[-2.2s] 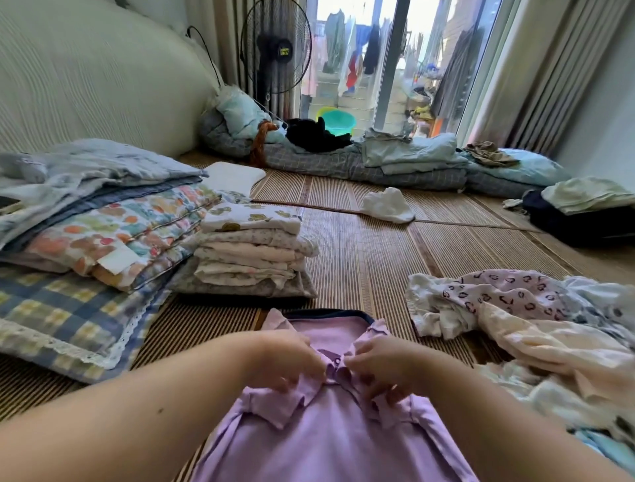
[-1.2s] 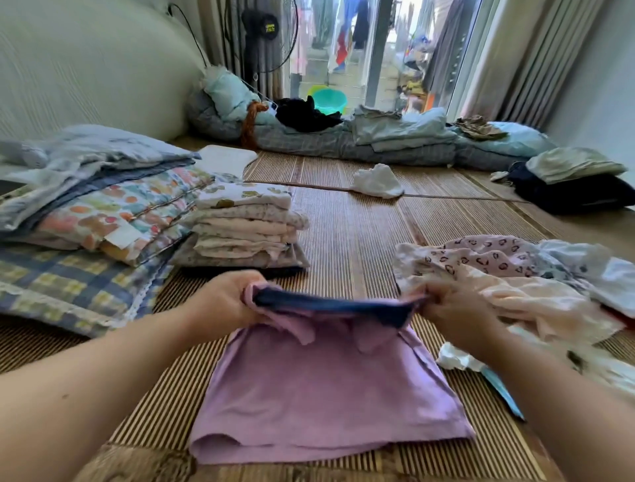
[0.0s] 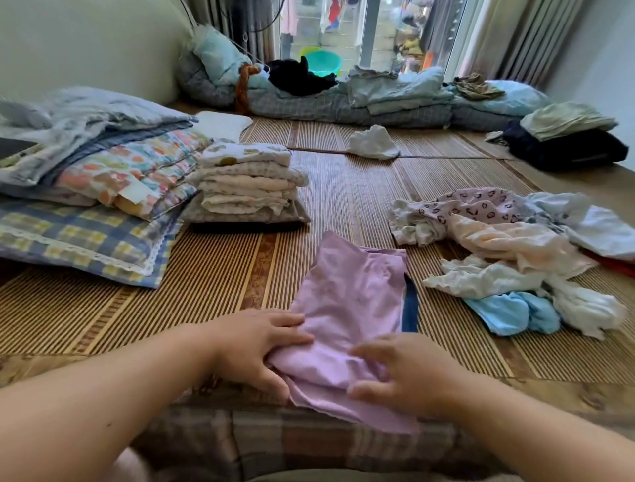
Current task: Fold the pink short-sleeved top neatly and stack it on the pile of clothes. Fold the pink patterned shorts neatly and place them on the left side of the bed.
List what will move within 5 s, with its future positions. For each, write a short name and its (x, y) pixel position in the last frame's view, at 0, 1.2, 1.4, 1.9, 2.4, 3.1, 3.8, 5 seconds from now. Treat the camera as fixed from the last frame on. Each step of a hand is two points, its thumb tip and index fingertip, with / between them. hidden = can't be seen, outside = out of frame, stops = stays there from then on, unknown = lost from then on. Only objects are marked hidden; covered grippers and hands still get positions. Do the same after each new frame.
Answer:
pink short-sleeved top: (349, 328) (348, 296) (348, 301) (352, 302) (340, 276) (243, 133) (255, 141) (255, 141)
left hand: (295, 395)/(320, 332) (319, 281)/(302, 275) (311, 300)/(286, 262) (320, 303)/(295, 255) (295, 283)/(309, 237) (209, 138)/(219, 113) (245, 160)/(234, 128) (536, 226)/(540, 234)
right hand: (344, 390)/(337, 339) (376, 300)/(387, 264) (388, 300)/(374, 266) (381, 306)/(393, 280) (380, 302)/(364, 245) (276, 127)/(268, 111) (276, 164)/(298, 122) (549, 267)/(572, 239)

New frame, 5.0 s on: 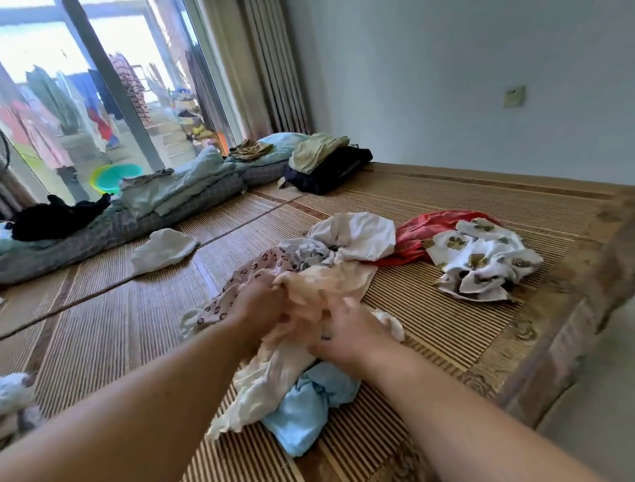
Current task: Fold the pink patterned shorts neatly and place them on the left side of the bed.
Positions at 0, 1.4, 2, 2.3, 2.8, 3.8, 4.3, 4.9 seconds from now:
pale pink patterned garment: (316, 296) outside outside outside outside outside outside outside
right hand: (305, 336)/(317, 286) (68, 268)/(45, 286) (164, 265)/(176, 266) (154, 282)/(169, 287) outside outside/(28, 234) (168, 395)/(173, 405) (178, 464)/(177, 456)

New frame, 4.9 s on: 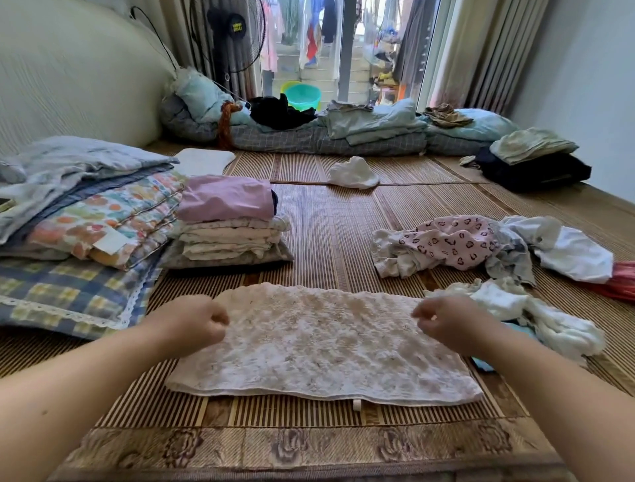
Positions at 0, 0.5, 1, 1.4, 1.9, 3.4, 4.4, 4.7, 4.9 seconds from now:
pale pink patterned garment: (322, 345) (323, 356) (307, 239) (289, 346) (280, 344) (328, 354) (325, 361) (317, 347) (298, 336)
left hand: (225, 325)/(232, 322) (257, 304)/(256, 298) (220, 251)/(222, 231) (186, 426)/(223, 399) (248, 403)/(269, 389) (300, 431)/(317, 360) (273, 300)/(250, 278) (339, 410)/(339, 349) (288, 367)/(305, 330)
right hand: (416, 318)/(407, 314) (377, 305)/(384, 302) (404, 231)/(398, 231) (384, 350)/(367, 348) (306, 345)/(300, 307) (341, 454)/(338, 377) (363, 299)/(383, 288) (322, 381)/(335, 344) (298, 367)/(311, 327)

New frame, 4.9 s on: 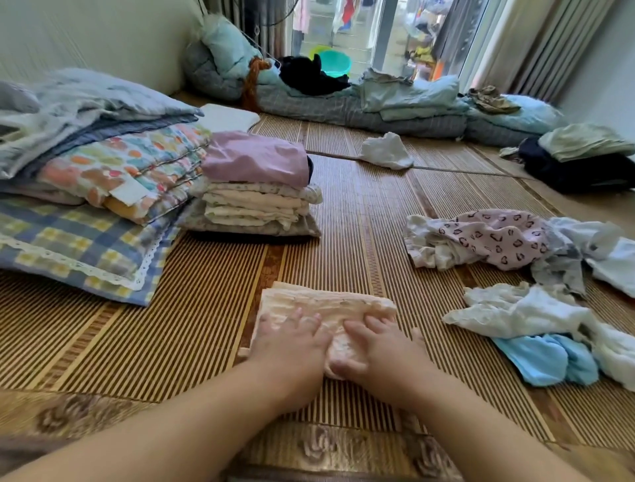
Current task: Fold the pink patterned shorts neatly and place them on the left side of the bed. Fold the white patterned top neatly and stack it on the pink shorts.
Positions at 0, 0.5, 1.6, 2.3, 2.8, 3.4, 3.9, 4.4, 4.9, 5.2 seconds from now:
pale pink patterned garment: (327, 320) (239, 263) (269, 279) stops
white patterned top: (541, 318) (541, 318) (519, 303) (451, 265) (384, 252) (412, 297) (457, 336) (427, 241) (473, 287) (416, 338)
left hand: (316, 353)/(335, 314) (237, 299)/(236, 254) (530, 299)/(522, 297) (477, 60)/(448, 81) (487, 100)/(531, 81) (404, 190)/(411, 209) (445, 313)/(439, 296) (507, 143)/(444, 86) outside/(434, 9) (397, 201)/(372, 211)
right hand: (327, 355)/(341, 311) (246, 287)/(262, 251) (572, 326)/(619, 295) (630, 220)/(605, 236) (460, 276)/(526, 225) (548, 256)/(563, 268) outside outside outside (529, 231)/(541, 247)

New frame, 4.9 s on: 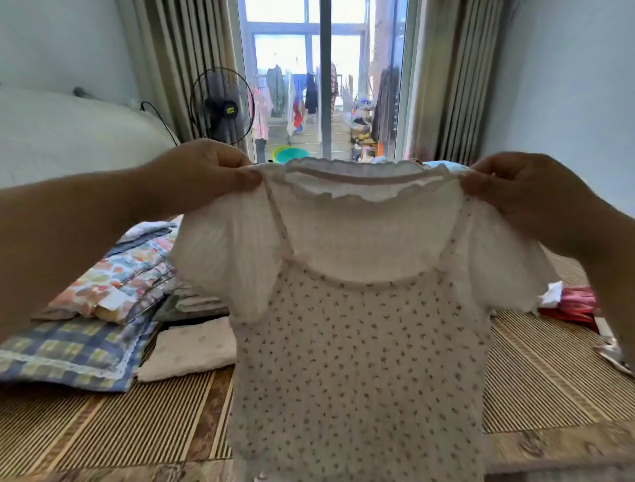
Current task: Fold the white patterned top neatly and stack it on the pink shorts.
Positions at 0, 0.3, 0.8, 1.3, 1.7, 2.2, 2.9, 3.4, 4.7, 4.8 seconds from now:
white patterned top: (362, 323) (360, 376) (360, 399) (361, 402) (358, 407) (348, 373) (350, 397) (341, 400) (352, 397) (352, 396)
left hand: (272, 182)/(254, 195) (304, 273)/(287, 283) (308, 324)/(296, 326) (340, 327)/(335, 332) (329, 333)/(318, 335) (323, 295)/(318, 291) (298, 409)/(300, 404) (369, 452)/(368, 406) (321, 384)/(309, 382) (315, 391)/(296, 355)
right hand: (455, 172)/(459, 194) (399, 276)/(408, 285) (393, 318)/(408, 331) (374, 317)/(376, 319) (380, 335)/(391, 335) (376, 291)/(382, 290) (364, 425)/(370, 425) (361, 394)/(340, 370) (355, 391)/(375, 377) (360, 387)/(388, 357)

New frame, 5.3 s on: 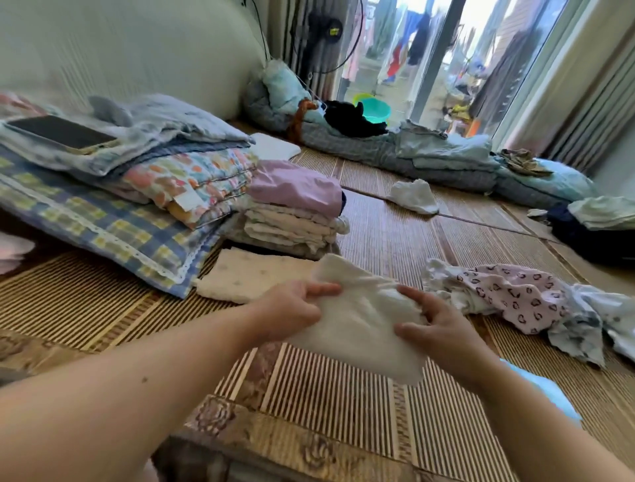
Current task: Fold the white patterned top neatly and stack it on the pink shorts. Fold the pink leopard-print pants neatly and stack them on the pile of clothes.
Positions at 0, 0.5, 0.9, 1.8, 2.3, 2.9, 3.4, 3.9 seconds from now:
white patterned top: (359, 318) (277, 277) (270, 273) stops
pink leopard-print pants: (516, 295) (516, 295) (516, 295) (503, 293) (542, 242) (409, 306) (463, 367) (426, 343)
left hand: (317, 312)/(346, 285) (249, 271)/(255, 244) (354, 296)/(369, 269) (473, 287)/(474, 281) (567, 175)/(591, 185) (525, 97)/(531, 109) (581, 290)/(548, 223) (555, 174)/(520, 191)
right hand: (395, 332)/(392, 288) (297, 270)/(304, 246) (390, 292)/(405, 259) (482, 376)/(479, 351) (539, 304)/(619, 280) (462, 390)/(424, 314) (516, 219)/(505, 220) (555, 231)/(551, 203)

